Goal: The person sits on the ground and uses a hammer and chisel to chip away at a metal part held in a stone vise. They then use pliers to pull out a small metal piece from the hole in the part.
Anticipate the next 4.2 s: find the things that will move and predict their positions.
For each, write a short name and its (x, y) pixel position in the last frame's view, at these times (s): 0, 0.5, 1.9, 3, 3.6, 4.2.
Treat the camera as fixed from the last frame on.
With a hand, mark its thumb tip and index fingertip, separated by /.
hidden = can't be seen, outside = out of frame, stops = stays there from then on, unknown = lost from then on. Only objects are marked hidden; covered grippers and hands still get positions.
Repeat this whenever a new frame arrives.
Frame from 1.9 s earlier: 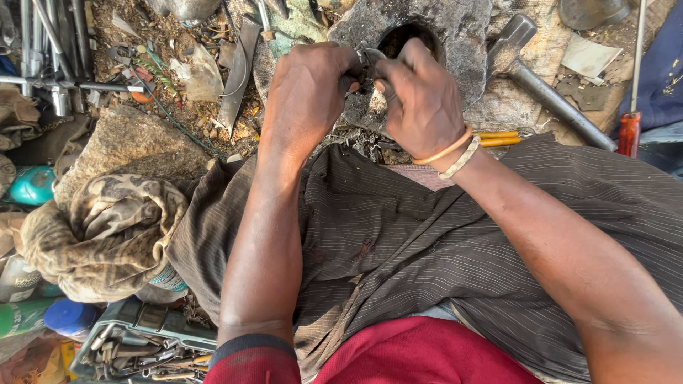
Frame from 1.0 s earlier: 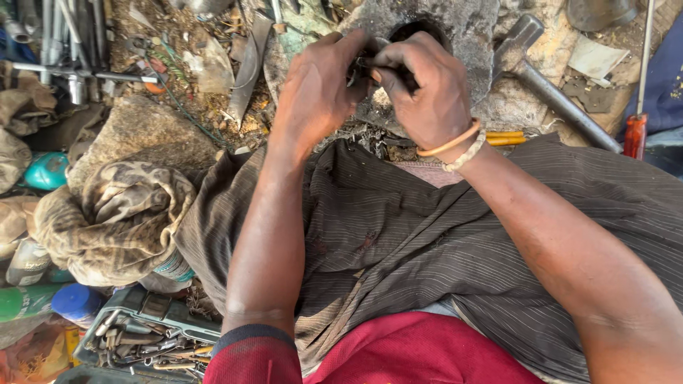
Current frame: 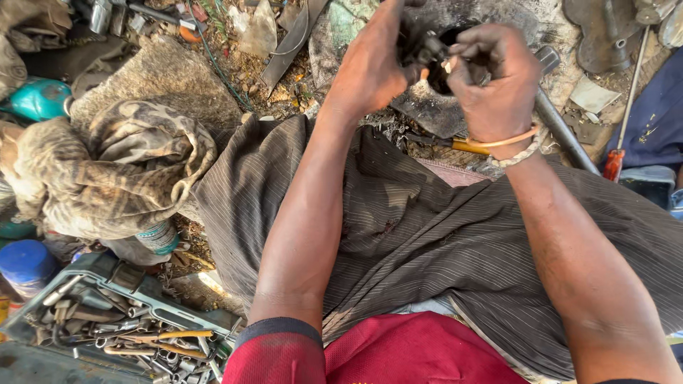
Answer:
small dark round metal part: (423, 50) (420, 53) (430, 57) (434, 62) stops
left hand: (414, 64)/(413, 10) (398, 71)/(410, 27) (410, 71)/(434, 30) (416, 78)/(438, 27) (435, 77)/(439, 33) (433, 77)/(440, 35)
right hand: (453, 57)/(461, 43) (455, 50)/(461, 41) (448, 76)/(457, 72) (447, 77)/(456, 77) (449, 77)/(453, 76) (455, 78)/(458, 74)

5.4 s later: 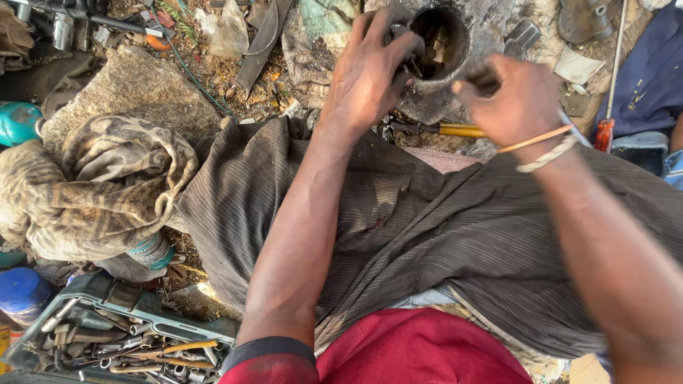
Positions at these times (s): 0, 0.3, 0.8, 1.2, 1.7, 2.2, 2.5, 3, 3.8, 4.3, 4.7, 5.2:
yellow-handled pliers: (448, 129) (448, 129) (450, 129) (540, 128) (483, 102) (479, 106) (490, 106) (477, 94) (468, 96) (426, 97) (430, 102) (420, 102)
left hand: (410, 76)/(417, 42) (410, 73)/(414, 58) (408, 75)/(411, 59) (409, 73)/(413, 56) (408, 75)/(409, 56) (409, 71)/(408, 54) (408, 70)/(410, 48) (411, 65)/(411, 48) (410, 61)/(410, 49) (409, 63)/(408, 50) (411, 63)/(410, 53) (416, 66)/(414, 56)
right hand: (458, 88)/(467, 83) (465, 150)/(483, 119) (484, 132)/(471, 120) (519, 160)/(521, 145) (463, 118)/(503, 84) (464, 120)/(500, 90) (472, 116)/(510, 87) (455, 122)/(500, 81) (450, 115)/(490, 84) (401, 130)/(443, 96) (400, 125)/(447, 93) (396, 128)/(437, 99)

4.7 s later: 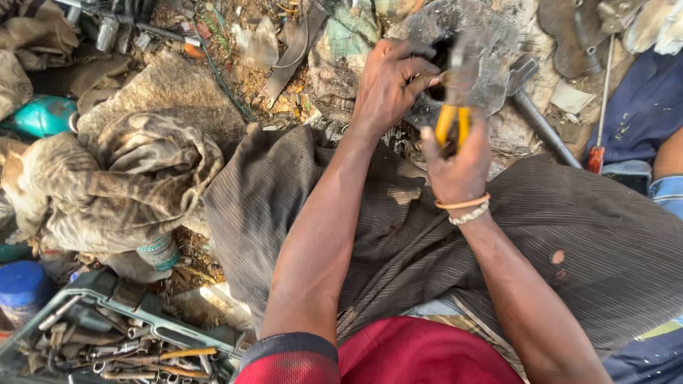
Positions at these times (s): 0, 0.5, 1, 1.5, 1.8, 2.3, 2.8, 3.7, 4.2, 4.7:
left hand: (437, 74)/(437, 66) (443, 77)/(439, 69) (438, 80)/(437, 72) (436, 80)/(434, 72) (444, 79)/(436, 72) (444, 78)/(436, 70) (441, 78)/(432, 69) (421, 89)/(416, 36) (423, 89)/(409, 38) (421, 91)/(409, 43)
right hand: (423, 130)/(467, 105) (419, 133)/(459, 108) (418, 134)/(457, 114) (428, 129)/(467, 112) (416, 136)/(447, 125) (419, 133)/(447, 122) (423, 128)/(454, 117) (429, 132)/(466, 105) (425, 123)/(465, 93) (431, 125)/(466, 100)

